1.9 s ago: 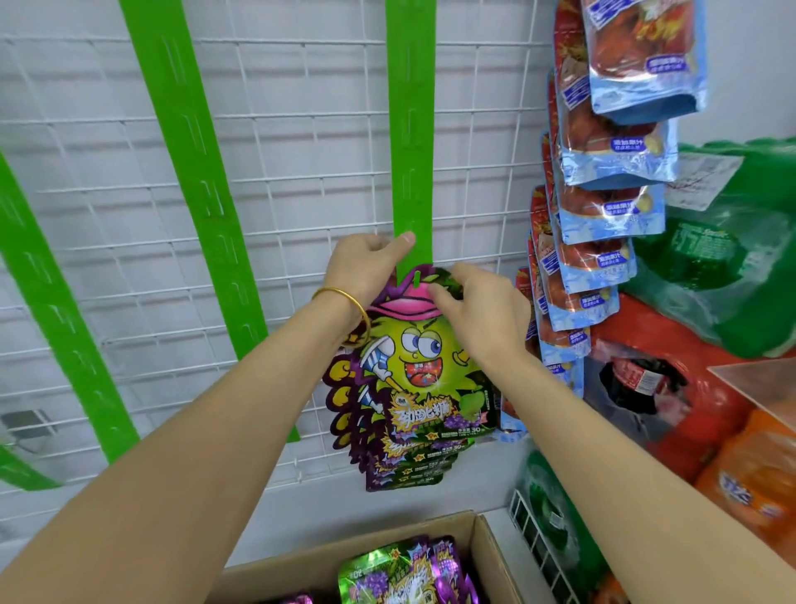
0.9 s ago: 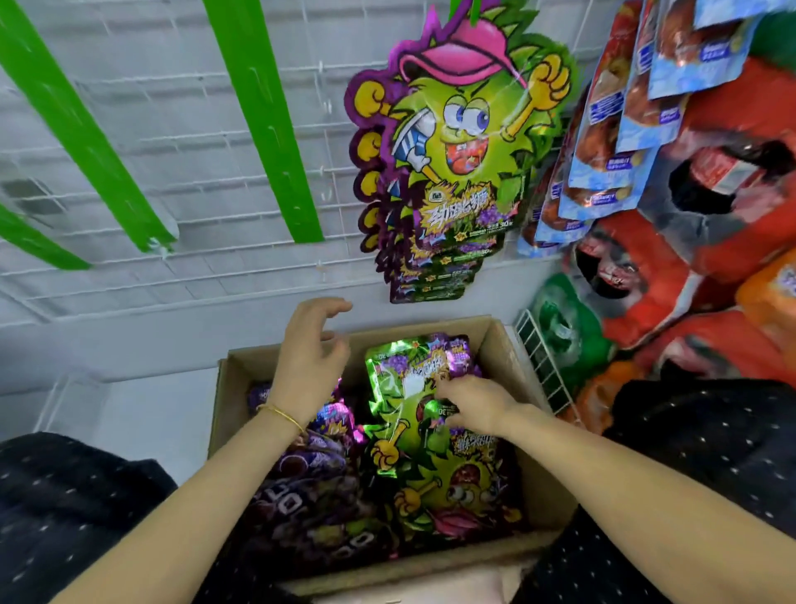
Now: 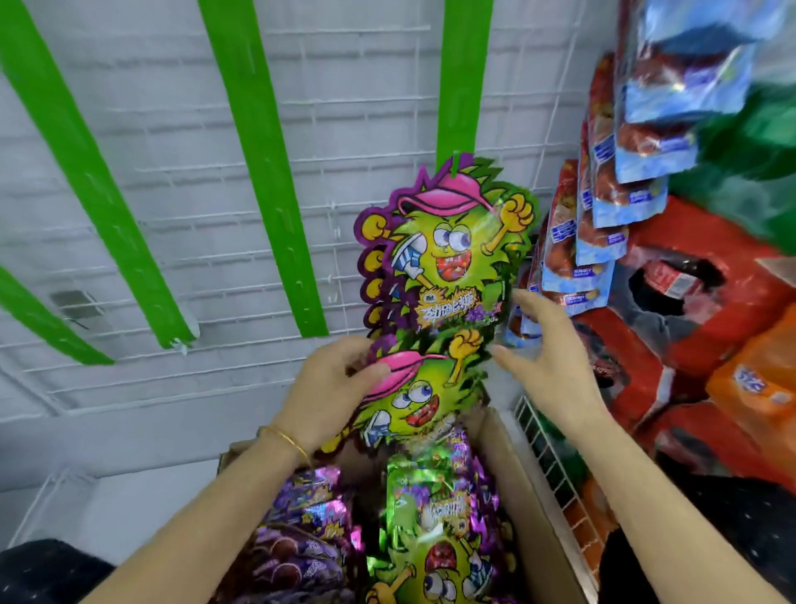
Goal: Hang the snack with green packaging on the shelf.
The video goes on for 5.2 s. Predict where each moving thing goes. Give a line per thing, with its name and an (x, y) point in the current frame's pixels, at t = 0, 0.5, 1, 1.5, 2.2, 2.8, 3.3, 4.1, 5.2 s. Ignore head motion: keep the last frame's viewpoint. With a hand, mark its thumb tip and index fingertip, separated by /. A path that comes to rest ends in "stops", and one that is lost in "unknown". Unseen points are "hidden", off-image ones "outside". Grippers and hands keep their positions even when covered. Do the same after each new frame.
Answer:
green cartoon candy packet: (413, 396) (484, 244) (481, 169) (481, 161) (473, 191) (459, 224) stops
green cartoon candy packet: hidden hidden hidden hidden hidden (443, 547) (442, 527) (413, 370) (458, 171)
left hand: (389, 362)/(393, 366) (446, 103)/(425, 81) (465, 48)/(455, 79) (463, 47)/(465, 74) (414, 103)/(424, 64) (349, 428)/(365, 408) (350, 438)/(358, 423) (414, 307)/(400, 316) outside
right hand: (488, 340)/(507, 286) (495, 171)/(503, 158) (488, 73)/(498, 76) (489, 65)/(501, 70) (483, 115)/(510, 92) (434, 462)/(431, 430) (432, 475)/(438, 458) (438, 310)/(437, 272) outside

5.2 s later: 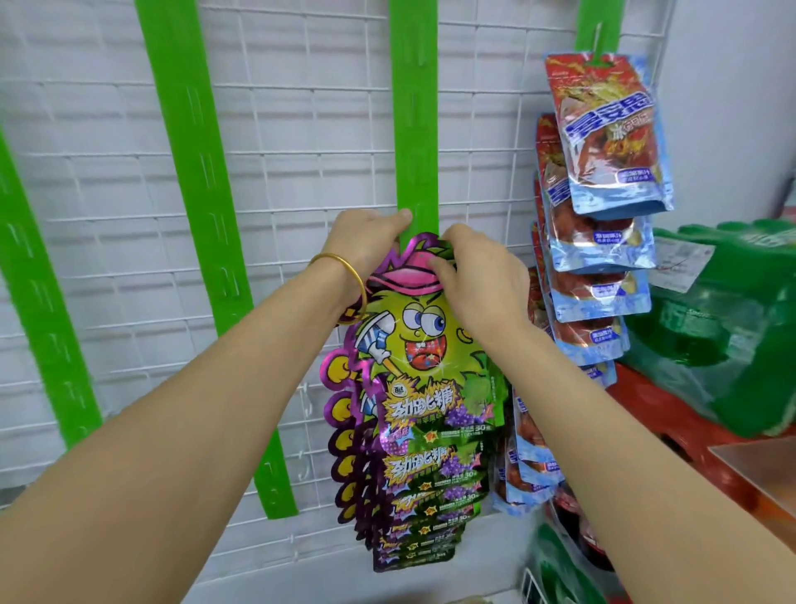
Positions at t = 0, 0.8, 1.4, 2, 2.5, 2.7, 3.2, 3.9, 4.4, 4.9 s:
green cartoon candy packet: (425, 342) (435, 441) stops
green cartoon candy packet: hidden hidden outside outside outside outside (427, 511) (428, 303) (427, 320) (421, 314)
left hand: (412, 208)/(405, 242) (319, 487)/(332, 442) outside outside outside outside/(324, 599) (414, 398)/(412, 390) (412, 164)/(402, 193) (403, 169)/(400, 205) (350, 290)/(347, 240)
right hand: (430, 246)/(447, 238) (468, 499)/(457, 471) outside outside (470, 594)/(472, 592) (480, 592)/(484, 583) (443, 414)/(445, 397) (440, 186)/(453, 183) (437, 214)/(450, 207) (482, 276)/(489, 242)

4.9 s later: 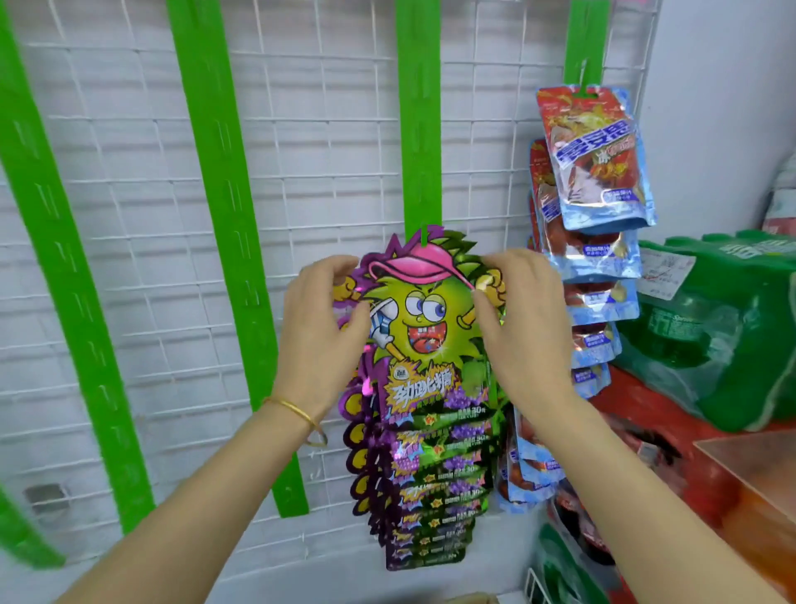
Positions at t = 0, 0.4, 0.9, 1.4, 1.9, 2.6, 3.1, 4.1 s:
green cartoon candy packet: (427, 326) (428, 383) stops
green cartoon candy packet: hidden outside outside outside outside (435, 308) (446, 273) (424, 288)
left hand: (362, 305)/(359, 260) outside/(350, 601) outside outside (341, 577)/(331, 587) (419, 162)/(405, 168) (423, 148)/(421, 166) (362, 273)/(358, 223)
right hand: (482, 291)/(487, 261) outside outside outside (497, 548)/(522, 505) (453, 223)/(463, 217) (454, 168)/(466, 158) (477, 252)/(485, 213)

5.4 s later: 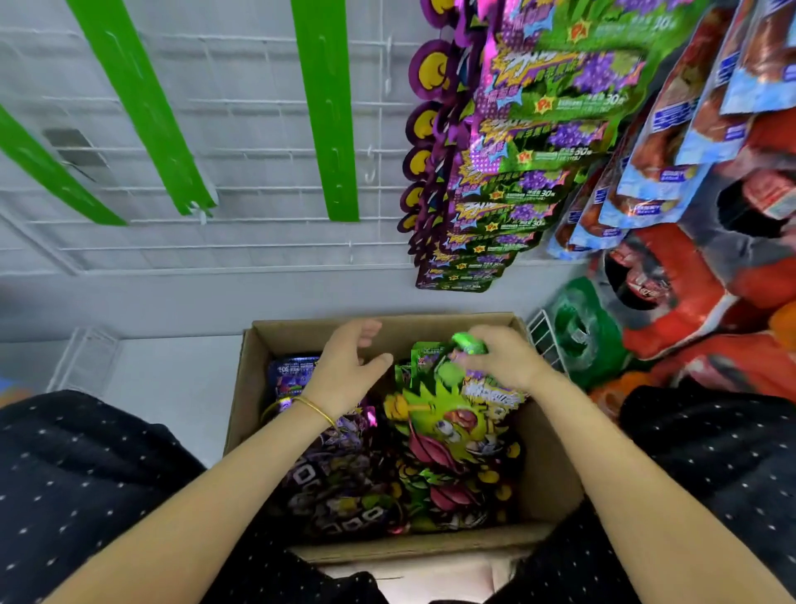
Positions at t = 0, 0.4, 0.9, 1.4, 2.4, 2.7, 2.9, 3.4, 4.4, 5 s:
green cartoon candy packet: (454, 411) (448, 324) (504, 214) hidden outside outside outside outside stops
green cartoon candy packet: hidden hidden hidden hidden hidden hidden hidden (484, 399) (446, 431) (448, 325)
left hand: (389, 354)/(382, 323) (381, 321)/(374, 321) (490, 150)/(479, 145) unknown
right hand: (452, 356)/(458, 336) (511, 303)/(509, 300) (518, 133)/(531, 68) unknown

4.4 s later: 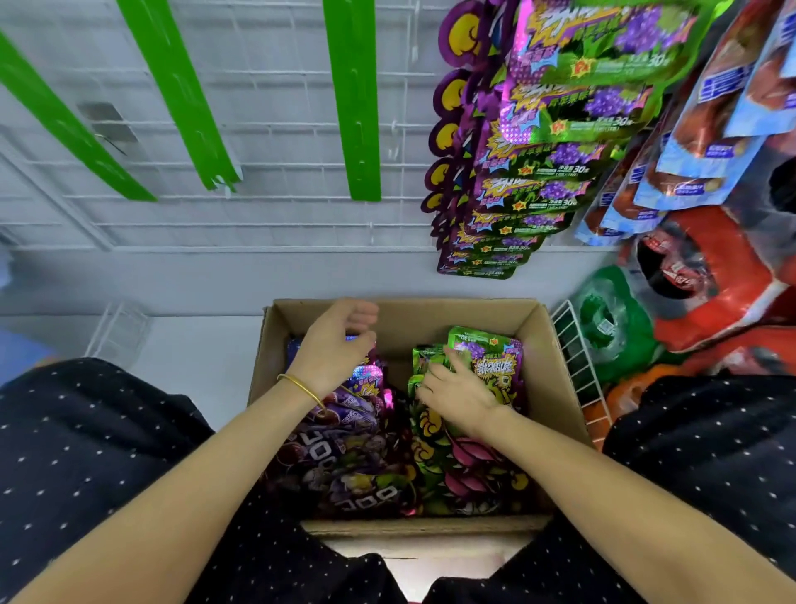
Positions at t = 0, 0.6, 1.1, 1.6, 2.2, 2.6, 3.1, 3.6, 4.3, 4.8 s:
green cartoon candy packet: (463, 417) (469, 303) outside hidden outside outside outside hidden hidden hidden
green cartoon candy packet: hidden hidden hidden hidden hidden hidden (483, 425) (463, 438) (460, 327) (396, 277)
left hand: (371, 332)/(377, 309) (410, 267)/(415, 263) unknown
right hand: (454, 408)/(437, 399) (505, 254)/(509, 235) unknown

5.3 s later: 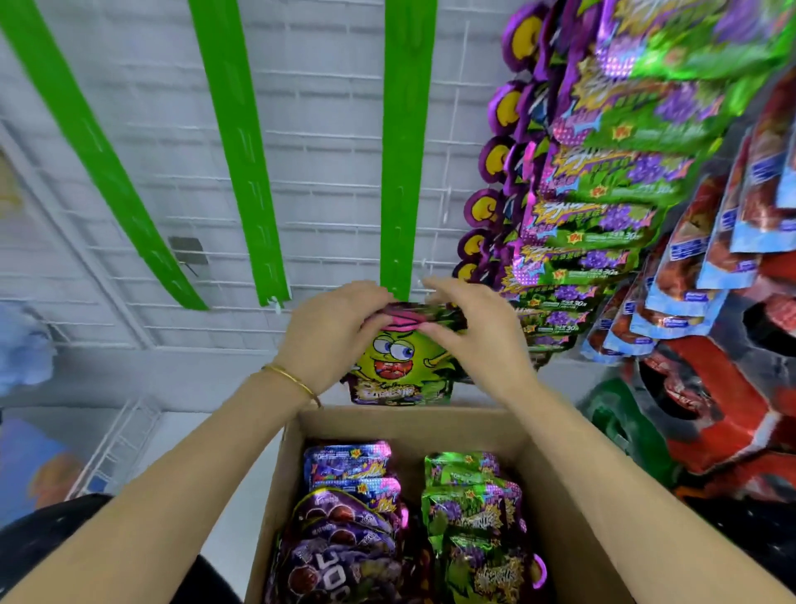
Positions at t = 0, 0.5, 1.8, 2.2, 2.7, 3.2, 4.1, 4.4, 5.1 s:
green cartoon candy packet: (400, 355) (405, 364) (369, 346) (370, 354) (369, 348) (379, 345) (404, 355) stops
green cartoon candy packet: (485, 570) (485, 570) (485, 570) (485, 570) (485, 570) (485, 570) (494, 602) (489, 469) (428, 322)
left hand: (392, 312)/(391, 304) (379, 254)/(369, 242) (375, 282)/(353, 313) (373, 283)/(346, 307) (374, 281)/(359, 311) (373, 315)/(385, 305) (387, 403)/(395, 368) (412, 415)/(402, 380) (392, 305)/(397, 285)
right hand: (418, 321)/(424, 278) (433, 357)/(430, 355) (387, 305)/(399, 316) (389, 320)/(407, 339) (387, 307)/(410, 328) (401, 323)/(416, 334) (464, 558)/(471, 536) (505, 416)/(504, 411) (443, 326)/(454, 280)

